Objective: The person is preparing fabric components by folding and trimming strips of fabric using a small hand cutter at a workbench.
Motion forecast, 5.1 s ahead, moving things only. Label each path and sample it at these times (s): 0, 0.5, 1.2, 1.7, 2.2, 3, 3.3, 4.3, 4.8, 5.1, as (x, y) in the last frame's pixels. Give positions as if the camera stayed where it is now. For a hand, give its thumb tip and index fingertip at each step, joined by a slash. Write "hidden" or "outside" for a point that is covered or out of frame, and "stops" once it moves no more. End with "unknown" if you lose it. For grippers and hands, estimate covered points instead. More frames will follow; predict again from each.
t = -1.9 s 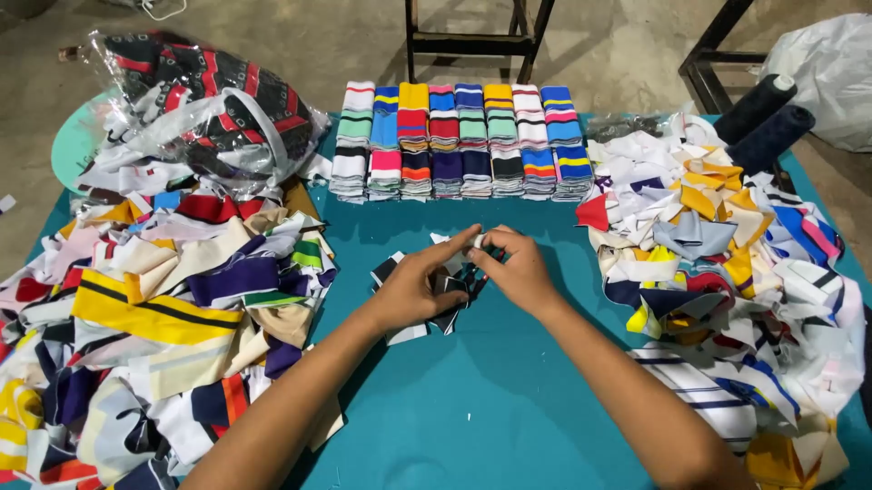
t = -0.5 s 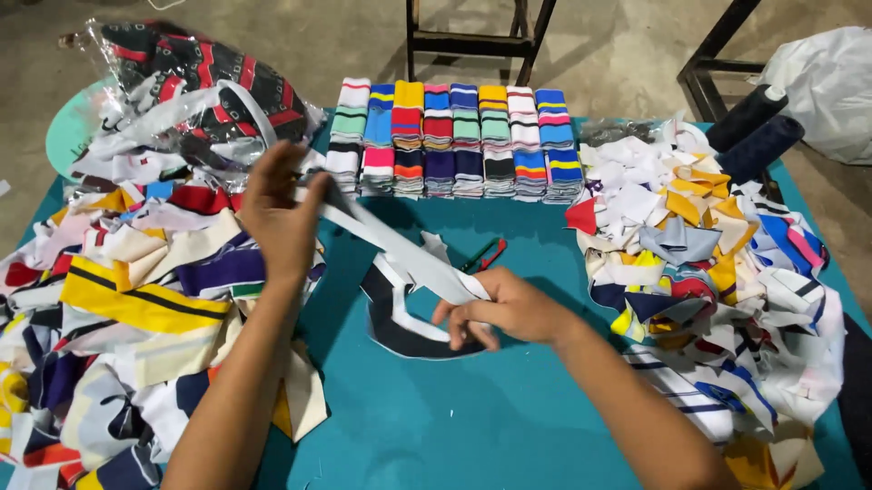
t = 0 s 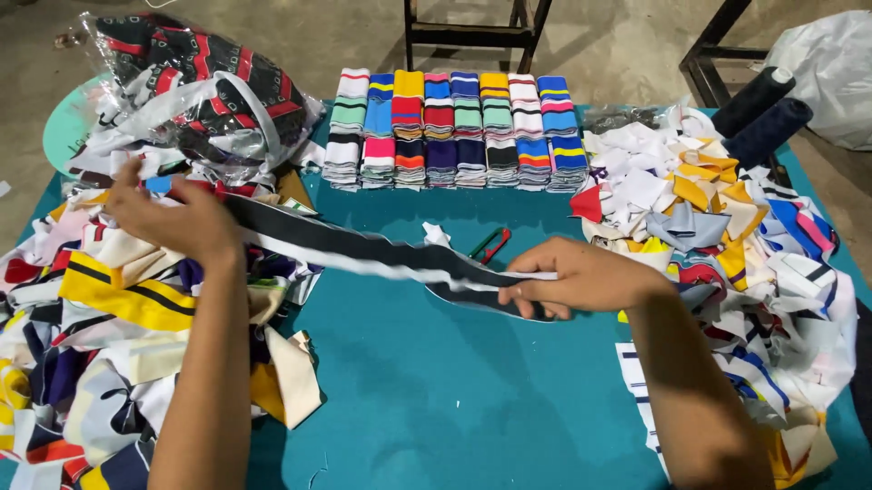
black and white fabric strip: (357, 253) (458, 285) (409, 244) (421, 286) (429, 298) (407, 300) (412, 302) (417, 298) stops
red and green thread snips: (489, 246) (489, 246) (489, 246) (489, 246) (489, 246) (494, 273) (488, 270) (484, 242) (492, 232) (500, 240)
left hand: (173, 191)/(137, 161) (469, 294)/(485, 272) (289, 228)/(287, 226) (384, 293)/(385, 230) (418, 317)/(447, 274) (446, 254)/(464, 245) (447, 238)/(454, 222) (447, 250)/(456, 225) (454, 265)/(465, 247) (453, 254)/(454, 219)
right hand: (509, 297)/(511, 315) (480, 292)/(503, 328) (522, 271)/(522, 296) (499, 293)/(483, 308) (500, 276)/(483, 287) (514, 268)/(487, 262) (501, 270)/(493, 257) (463, 243)/(466, 248) (472, 230)/(476, 252) (488, 220)/(486, 246)

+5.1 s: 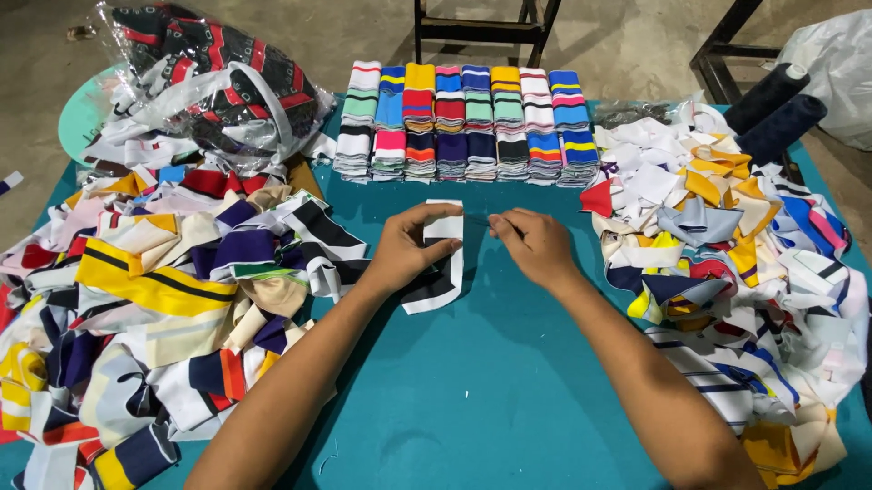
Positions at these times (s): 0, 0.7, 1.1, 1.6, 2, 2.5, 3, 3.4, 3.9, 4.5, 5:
red and green thread snips: (510, 229) (501, 241) (498, 242) (498, 242) (499, 242) (496, 242) (494, 245) (493, 247) (490, 249) (512, 262) (518, 270)
small white fabric offcut: hidden hidden hidden hidden hidden hidden hidden hidden hidden (459, 215) (525, 192)
left hand: (461, 243)/(463, 208) (467, 250)/(471, 211) (467, 251)/(472, 210) (467, 253)/(470, 211) (469, 250)/(470, 207) (471, 253)/(473, 208) (474, 257)/(474, 209) (477, 259)/(476, 208) (474, 265)/(476, 211) (467, 261)/(471, 201) (469, 259)/(479, 192)
right hand: (497, 210)/(495, 236) (479, 226)/(486, 252) (475, 228)/(484, 255) (474, 228)/(483, 255) (477, 225)/(482, 253) (473, 227)/(483, 255) (469, 227)/(480, 257) (467, 228)/(486, 262) (463, 234)/(496, 264) (497, 219)/(499, 240) (536, 205)/(527, 208)

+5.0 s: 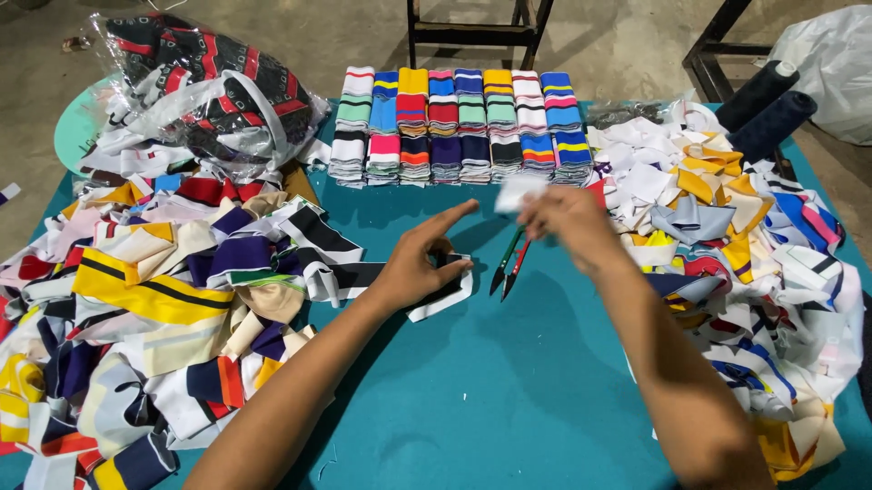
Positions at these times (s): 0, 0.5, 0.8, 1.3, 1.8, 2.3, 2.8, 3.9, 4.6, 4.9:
black and white fabric strip: (433, 294) (437, 276) (457, 272) (480, 265) (442, 356) stops
left hand: (465, 262)/(472, 195) (467, 229)/(460, 182) (479, 237)/(456, 173) (454, 298)/(458, 294) (498, 275)/(489, 200) (459, 229)/(462, 219) (448, 241)/(467, 234) (455, 232)/(456, 239) (453, 226)/(456, 241) (449, 223)/(454, 235)
right hand: (530, 207)/(521, 210) (466, 259)/(458, 230) (484, 231)/(476, 221) (630, 167)/(630, 178) (548, 192)/(558, 187) (456, 248)/(462, 248) (460, 242)/(463, 231) (474, 226)/(464, 245) (467, 234)/(462, 242) (499, 212)/(493, 222)

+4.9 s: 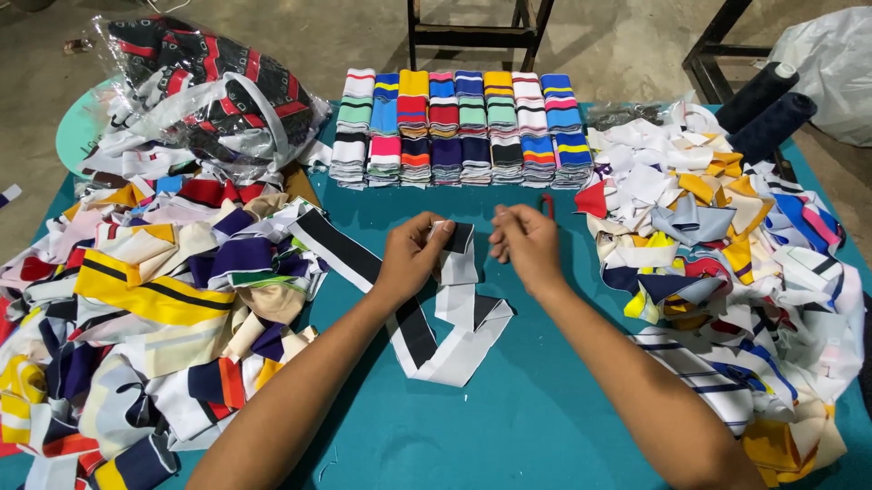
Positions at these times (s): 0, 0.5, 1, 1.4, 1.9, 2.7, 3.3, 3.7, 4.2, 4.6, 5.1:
left hand: (450, 224)/(455, 236) (454, 228)/(460, 240) (459, 232)/(460, 236) (460, 234)/(462, 231) (459, 230)/(463, 231) (460, 238)/(460, 233) (456, 235)/(459, 232) (457, 242)/(462, 233) (446, 232)/(462, 229) (461, 246)/(464, 230) (458, 232)/(462, 233)
right hand: (500, 212)/(493, 223) (469, 233)/(464, 249) (467, 235)/(460, 246) (470, 232)/(460, 243) (471, 234)/(460, 242) (470, 236)/(462, 235) (471, 237)/(463, 234) (472, 239)/(464, 232) (483, 241)/(467, 235) (473, 236)/(465, 238) (472, 235)/(463, 240)

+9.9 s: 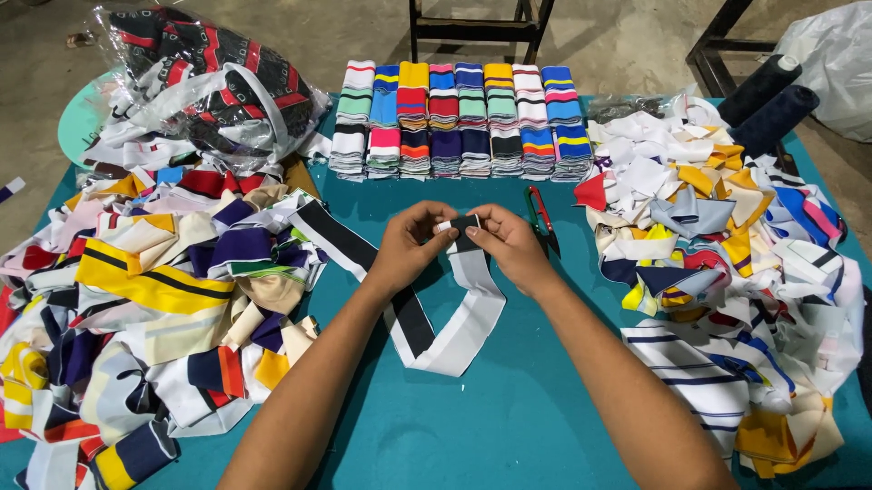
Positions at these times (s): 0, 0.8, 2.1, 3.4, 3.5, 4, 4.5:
black and white fabric strip: (439, 357) (438, 356) (432, 349) (422, 332) (422, 330) (424, 328) (419, 322)
right hand: (467, 228)/(461, 217) (472, 227)/(464, 221) (462, 236)/(456, 235) (467, 231)/(458, 231) (470, 227)/(460, 229) (472, 223)/(457, 231) (470, 233)/(459, 222)

